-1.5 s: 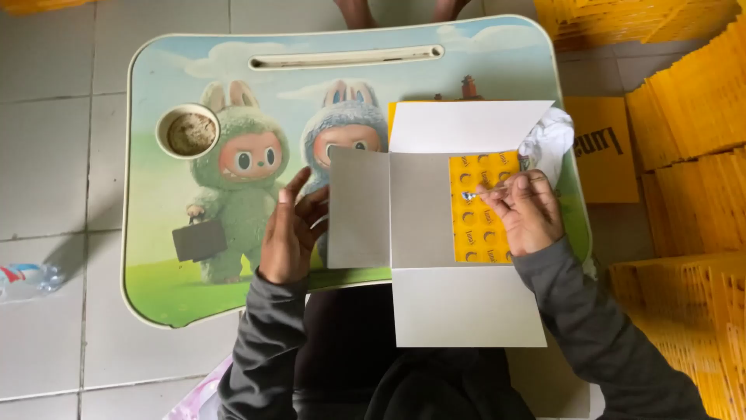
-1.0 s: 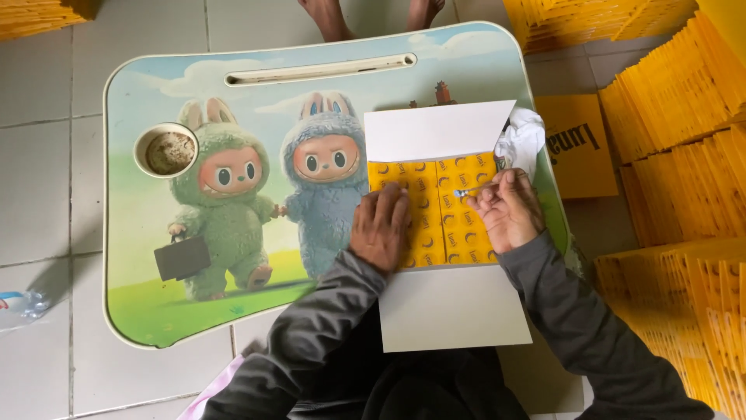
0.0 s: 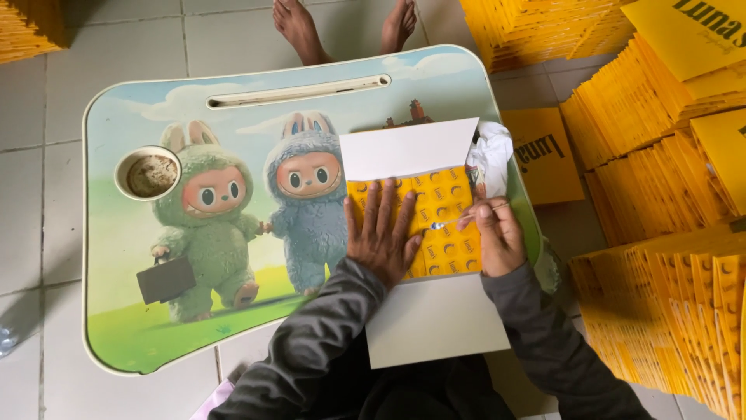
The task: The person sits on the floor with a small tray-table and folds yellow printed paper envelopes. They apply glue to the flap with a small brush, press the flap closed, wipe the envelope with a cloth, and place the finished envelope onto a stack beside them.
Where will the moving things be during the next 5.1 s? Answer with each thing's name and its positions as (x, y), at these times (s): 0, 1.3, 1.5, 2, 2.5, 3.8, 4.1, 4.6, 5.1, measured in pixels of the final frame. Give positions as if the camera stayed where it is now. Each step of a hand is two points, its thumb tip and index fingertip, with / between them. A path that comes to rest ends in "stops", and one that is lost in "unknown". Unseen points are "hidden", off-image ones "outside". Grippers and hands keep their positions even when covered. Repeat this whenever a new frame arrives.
yellow printed paper envelope: (417, 229) (400, 239) (401, 231) (399, 232) (399, 228) (401, 244) (401, 249) stops
small glue brush: (452, 222) (525, 214) (605, 235) (528, 262) (537, 258) (574, 253) (498, 202) (456, 132) (461, 165)
right hand: (486, 211)/(474, 215) (569, 224)/(568, 218) (630, 262)/(635, 256) (531, 254)/(532, 255) (554, 256)/(551, 258) (607, 257)/(607, 256) (534, 199)/(530, 197) (471, 123)/(468, 123) (475, 154)/(473, 151)

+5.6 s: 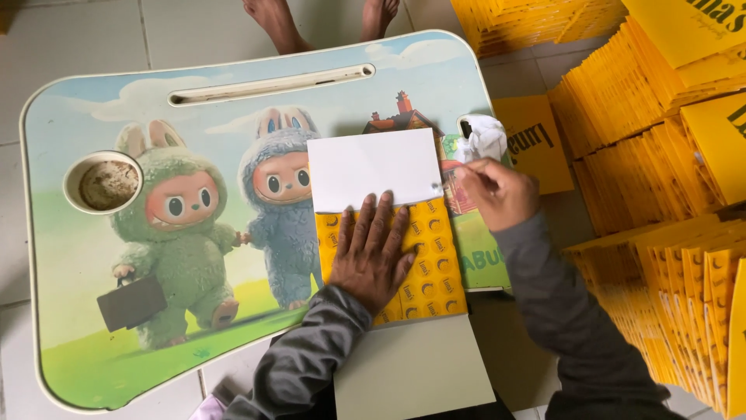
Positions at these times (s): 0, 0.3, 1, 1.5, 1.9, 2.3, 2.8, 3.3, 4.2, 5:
small glue brush: (449, 181) (442, 135) (428, 130) (365, 133) (416, 131) (361, 137) (393, 133) (379, 135) (344, 140) (550, 201)
right hand: (466, 174)/(462, 171) (458, 127)/(451, 127) (445, 116)/(439, 117) (377, 119)/(368, 119) (428, 117)/(421, 115) (370, 123)/(364, 123) (402, 118)/(396, 116) (390, 123)/(379, 122) (352, 134)/(340, 130) (597, 201)/(584, 190)

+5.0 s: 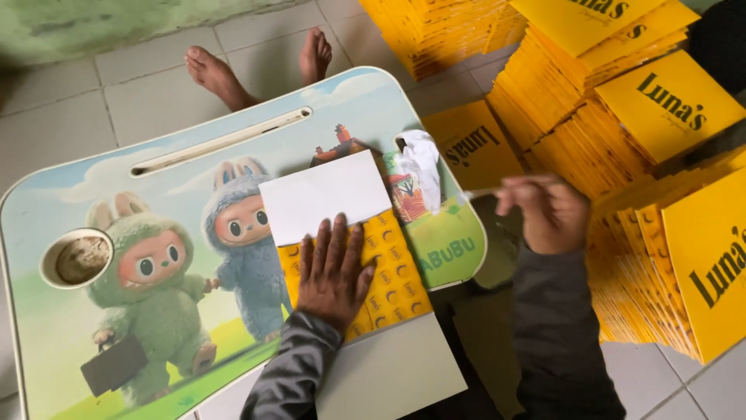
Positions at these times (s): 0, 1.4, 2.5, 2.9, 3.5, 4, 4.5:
small glue brush: (480, 192) (493, 248) (492, 201) (299, 215) (278, 206) (272, 180) (272, 190)
right hand: (517, 184)/(506, 177) (500, 246)/(502, 247) (533, 198)/(527, 196) (309, 201)/(309, 199) (285, 190)/(283, 191) (281, 167)/(278, 170) (276, 180)/(273, 180)

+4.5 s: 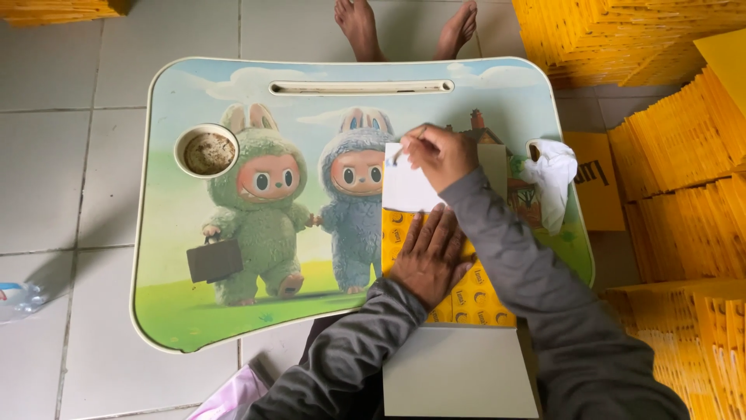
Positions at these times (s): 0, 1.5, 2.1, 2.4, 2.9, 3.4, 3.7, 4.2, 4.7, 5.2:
yellow printed paper envelope: (449, 268) (467, 271) (450, 267) (456, 260) (448, 246) (456, 240) (452, 235) (460, 233) (465, 199) (463, 192)
small glue brush: (400, 153) (513, 272) (518, 252) (490, 209) (507, 244) (508, 245) (507, 242) (611, 270) (574, 286) (572, 290)
white cloth: (552, 175) (552, 175) (552, 175) (552, 175) (552, 175) (419, 82) (436, 131) (464, 209) (491, 188) (480, 180)
left hand: (472, 263)/(464, 223) (474, 154)/(446, 172) (457, 250)/(452, 233) (464, 251)/(483, 225) (455, 208)/(445, 186) (391, 116)/(403, 83) (405, 241)/(408, 215) (459, 231)/(469, 216) (480, 256)/(483, 201) (475, 260)/(482, 195)
right hand: (408, 145)/(403, 144) (548, 243)/(529, 255) (551, 210)/(540, 222) (526, 172)/(510, 189) (537, 210)/(520, 228) (540, 212)/(525, 230) (541, 210)/(524, 225) (670, 256)/(647, 251) (581, 287)/(579, 285) (591, 291)/(590, 290)

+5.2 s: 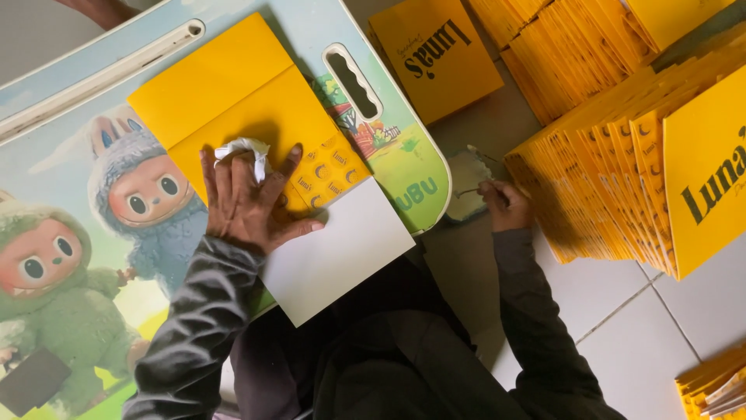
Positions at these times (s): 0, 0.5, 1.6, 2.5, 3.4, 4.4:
yellow printed paper envelope: (273, 161) (269, 168) (269, 173) (272, 175) (259, 163) (252, 150)
small glue brush: (469, 191) (506, 189) (412, 240) (375, 195) (389, 208) (390, 230)
white cloth: (244, 155) (238, 162) (237, 164) (238, 165) (219, 149) (216, 142)
left hand: (325, 227)/(299, 153) (325, 236)/(298, 154) (324, 233)/(296, 157) (323, 234)/(296, 159) (313, 212)/(279, 139) (312, 206)/(277, 132)
right hand: (485, 186)/(486, 183) (553, 190)/(551, 188) (426, 231)/(426, 232) (391, 188)/(384, 191) (424, 222)/(409, 210) (409, 244)/(395, 241)

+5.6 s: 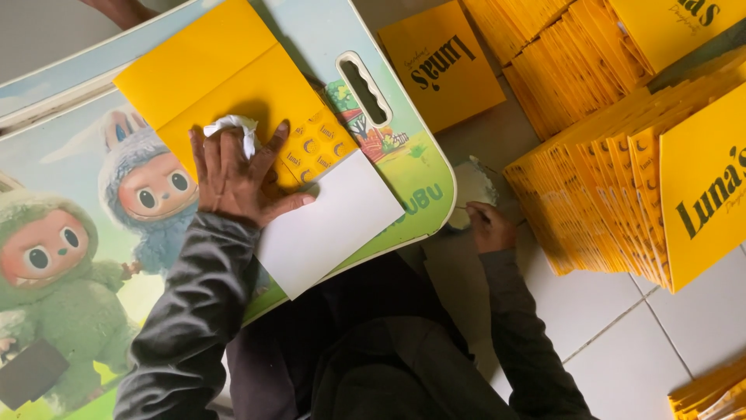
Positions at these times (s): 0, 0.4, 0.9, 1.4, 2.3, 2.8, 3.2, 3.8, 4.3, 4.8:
yellow printed paper envelope: (259, 140) (259, 141) (261, 149) (256, 152) (254, 150) (253, 147) (256, 153) (265, 149) (273, 151) (255, 154)
small glue brush: (464, 209) (463, 221) (401, 249) (348, 269) (313, 297) (289, 312) (237, 285) (236, 282) (245, 264) (499, 231)
left hand: (318, 203)/(286, 127) (319, 203)/(286, 128) (318, 208)/(284, 133) (314, 209)/(281, 136) (312, 212)/(280, 136) (310, 210)/(277, 135) (310, 209)/(277, 136) (304, 205)/(284, 140) (308, 198)/(287, 140) (265, 170)/(260, 132)
right hand: (471, 209)/(469, 205) (476, 221)/(476, 222) (425, 254)/(425, 252) (370, 285)/(362, 282) (337, 324)/(324, 320) (310, 335)/(299, 332) (265, 296)/(241, 287) (260, 284)/(236, 284) (276, 271)/(255, 266) (502, 237)/(506, 231)

